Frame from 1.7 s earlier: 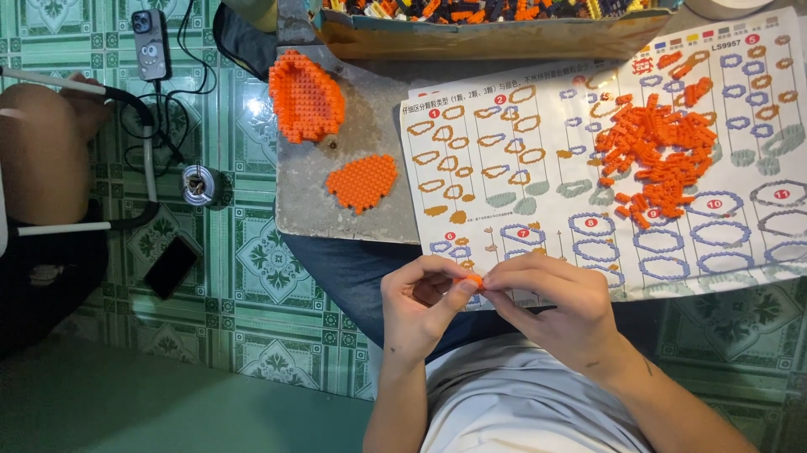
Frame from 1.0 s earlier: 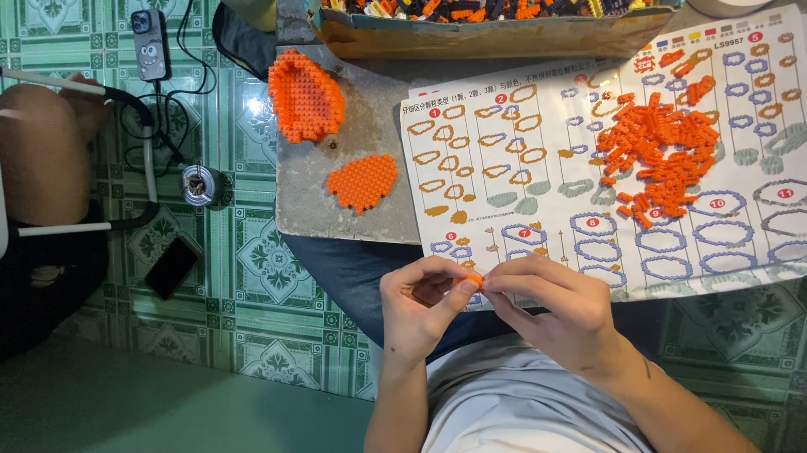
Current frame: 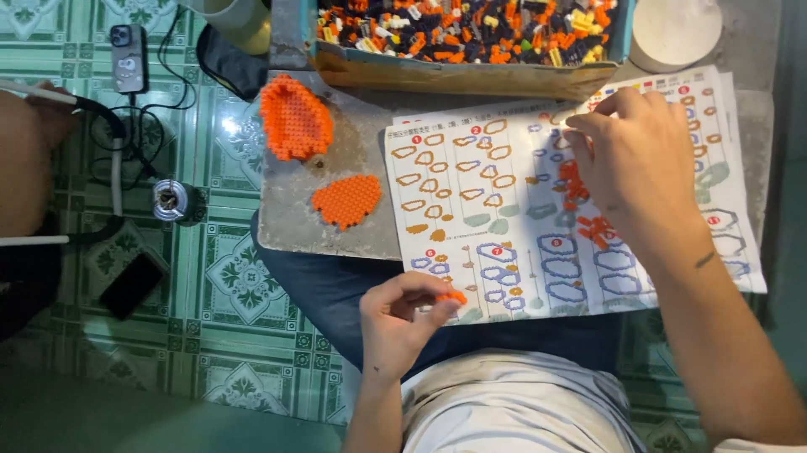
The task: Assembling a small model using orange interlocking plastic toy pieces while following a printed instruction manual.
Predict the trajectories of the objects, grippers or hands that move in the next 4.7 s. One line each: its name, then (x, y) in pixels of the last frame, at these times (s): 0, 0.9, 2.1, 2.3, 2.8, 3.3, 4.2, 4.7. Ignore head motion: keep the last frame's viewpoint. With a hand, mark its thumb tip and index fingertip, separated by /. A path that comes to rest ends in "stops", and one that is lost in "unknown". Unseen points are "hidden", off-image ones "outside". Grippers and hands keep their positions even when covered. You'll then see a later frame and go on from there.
small orange block strip assembly: (454, 298) (457, 288) (463, 302) (464, 301) (464, 297) stops
left hand: (456, 309)/(445, 292) (453, 307)/(452, 286) (462, 325)/(457, 309) (462, 324)/(457, 306) (460, 320)/(456, 300) (465, 320)/(462, 301) (472, 320)/(467, 300) (474, 308)/(470, 296)
right hand: (576, 131)/(574, 118) (521, 295)/(514, 276) (487, 323)/(482, 312) (486, 326)/(481, 311) (488, 324)/(481, 307) (486, 321)/(481, 306) (490, 326)/(488, 308) (484, 306)/(482, 300)

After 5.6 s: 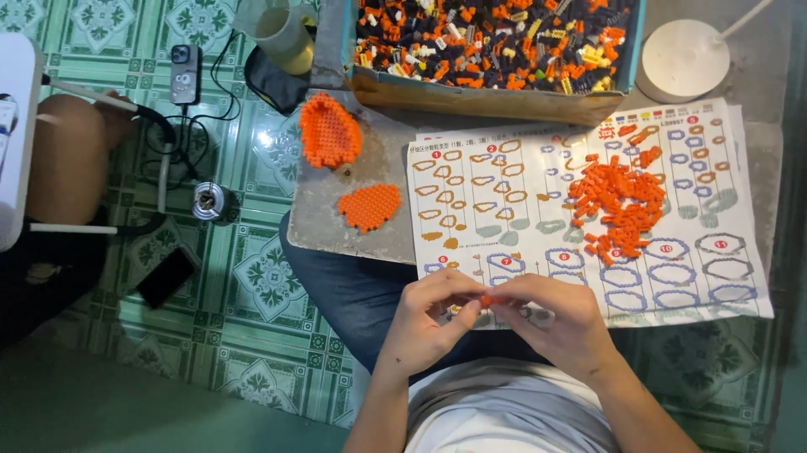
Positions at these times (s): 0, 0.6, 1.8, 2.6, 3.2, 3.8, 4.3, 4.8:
small orange block strip assembly: (487, 301) (488, 292) (578, 277) (607, 279) (603, 282) (524, 317) (503, 310) (484, 292)
tiny orange block: hidden hidden hidden hidden (582, 266) (514, 317) (492, 311) (472, 293)
left hand: (475, 309)/(486, 295) (475, 295)/(473, 281) (558, 194)/(558, 183) (564, 145)/(563, 151) (571, 286)/(579, 266) (512, 338)/(511, 314) (494, 326)/(489, 306) (476, 303)/(472, 290)
right hand: (500, 316)/(492, 295) (499, 311)/(499, 288) (582, 289)/(582, 270) (603, 290)/(609, 273) (606, 296)/(616, 277) (532, 325)/(532, 309) (511, 313)/(510, 300) (491, 299)/(492, 284)

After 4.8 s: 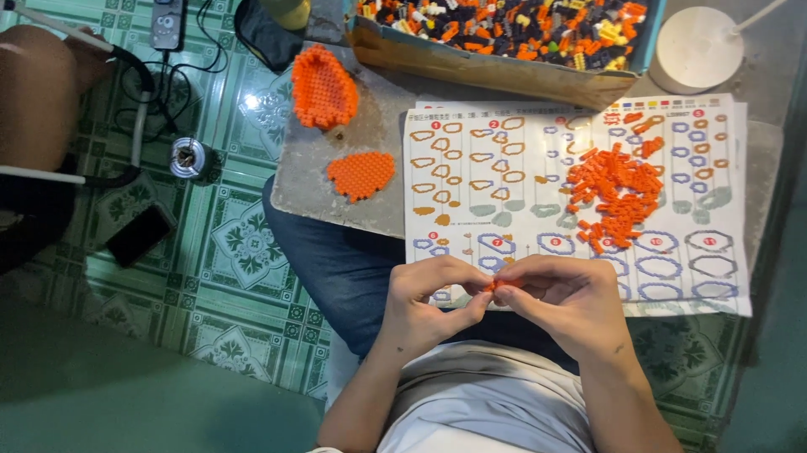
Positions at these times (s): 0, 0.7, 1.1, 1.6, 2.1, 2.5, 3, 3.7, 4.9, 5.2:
small orange block strip assembly: (499, 286) (487, 279) (483, 278) (514, 280) (542, 296) (543, 289) (544, 292) (531, 298) (529, 295) (526, 292)
tiny orange block: (489, 287) (470, 282) (470, 279) hidden hidden hidden hidden hidden hidden hidden
left hand: (492, 297)/(490, 283) (467, 292)/(466, 280) (464, 288)/(463, 276) (487, 291)/(495, 279) (587, 151)/(592, 158) (626, 117)/(631, 128) (657, 117)/(665, 120) (549, 153)/(566, 160) (477, 226)/(478, 222) (456, 228)/(455, 219)
right hand: (503, 293)/(506, 278) (479, 291)/(484, 275) (479, 286)/(484, 277) (511, 286)/(508, 272) (534, 303)/(527, 290) (531, 298)/(524, 285) (534, 304)/(530, 294) (519, 306)/(510, 295) (517, 307)/(514, 296) (510, 306)/(510, 295)

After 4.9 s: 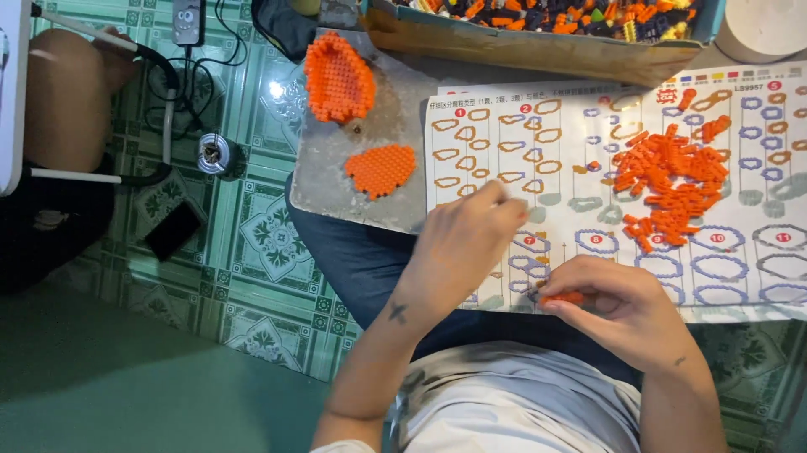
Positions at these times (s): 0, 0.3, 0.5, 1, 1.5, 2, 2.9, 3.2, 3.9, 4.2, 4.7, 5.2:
small orange block strip assembly: (565, 298) (562, 295) (565, 289) (547, 279) (543, 276) (537, 276) (506, 280) (498, 285) (502, 284) (503, 286) (505, 281) (527, 278)
tiny orange block: hidden (492, 221) (486, 224) (442, 242) (444, 252) (452, 257) (478, 278) (482, 280) (483, 282) (485, 284) (489, 281) hidden
left hand: (509, 223)/(509, 219) (485, 224)/(484, 216) (482, 234)/(481, 221) (442, 253)/(438, 242) (444, 264)/(443, 249) (452, 269)/(450, 254) (476, 292)/(470, 277) (481, 296)/(473, 279) (483, 299)/(475, 282) (483, 299)/(475, 280) (486, 299)/(479, 280) (497, 289)/(500, 270)
right hand: (551, 310)/(548, 299) (543, 309)/(544, 298) (549, 304)/(545, 294) (535, 297)/(534, 275) (534, 296)/(532, 276) (536, 293)/(534, 277) (511, 295)/(513, 279) (502, 299)/(503, 284) (498, 301)/(498, 283) (501, 302)/(500, 284) (503, 297)/(501, 278) (519, 297)/(518, 273)

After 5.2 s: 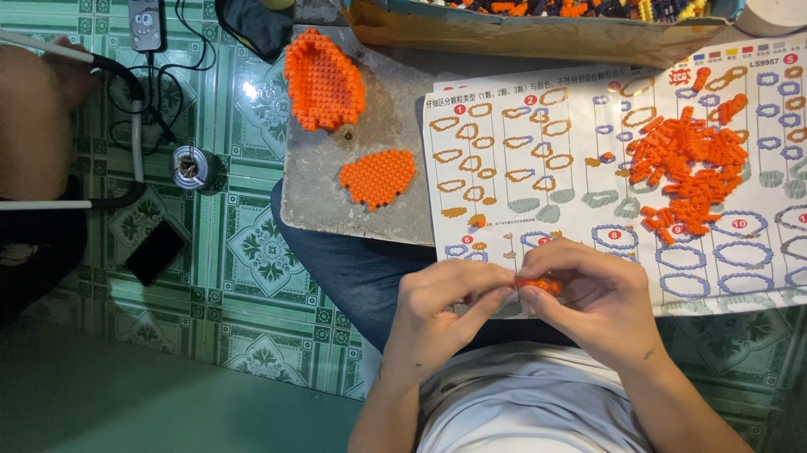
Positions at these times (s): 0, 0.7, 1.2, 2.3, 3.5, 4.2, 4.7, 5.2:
small orange block strip assembly: (537, 284) (560, 275) (547, 280) (506, 288) (521, 281) (521, 285) (495, 293) (467, 288)
tiny orange block: (478, 220) (479, 221) (483, 274) (488, 284) (497, 281) (500, 285) hidden hidden
left hand: (506, 300)/(509, 280) (479, 238)/(474, 224) (489, 295)/(481, 277) (480, 297)/(486, 278) (497, 294)/(496, 274) (503, 299)/(499, 284) (484, 304)/(480, 287) (466, 298)/(465, 282)
right hand: (529, 303)/(527, 279) (543, 286)/(536, 279) (529, 296)/(529, 277) (508, 294)/(506, 280) (511, 292)/(512, 277) (505, 292)/(512, 282) (606, 181)/(603, 156) (584, 191)/(576, 174)

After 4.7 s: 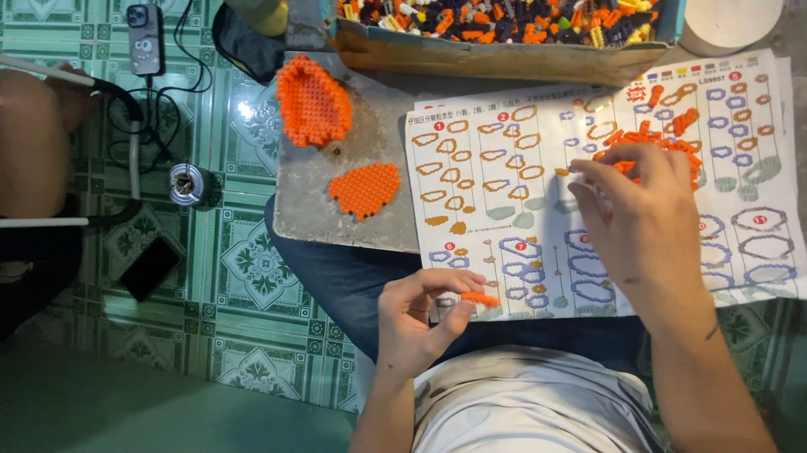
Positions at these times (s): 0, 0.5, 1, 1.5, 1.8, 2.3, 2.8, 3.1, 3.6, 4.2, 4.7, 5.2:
small orange block strip assembly: (479, 298) (453, 294) (472, 295) (475, 298) (473, 298) (466, 308) (465, 307) (464, 306) (462, 306) (462, 311) (462, 311) (466, 305)
left hand: (469, 309)/(465, 293) (452, 304)/(450, 289) (469, 310)/(468, 294) (475, 312)/(474, 298) (474, 312)/(473, 298) (476, 317)/(475, 297) (476, 316)/(477, 297) (475, 315)/(476, 296) (477, 305)/(478, 289) (479, 313)/(483, 293) (483, 315)/(480, 294) (488, 318)/(485, 292)
right hand: (580, 189)/(575, 167) (560, 199)/(551, 184) (504, 304)/(498, 292) (496, 315)/(492, 304) (494, 312)/(489, 304) (496, 310)/(492, 303) (494, 309)/(492, 302) (495, 306)/(491, 300) (501, 314)/(493, 298) (509, 335)/(499, 309) (509, 330)/(500, 312) (514, 313)/(503, 304)

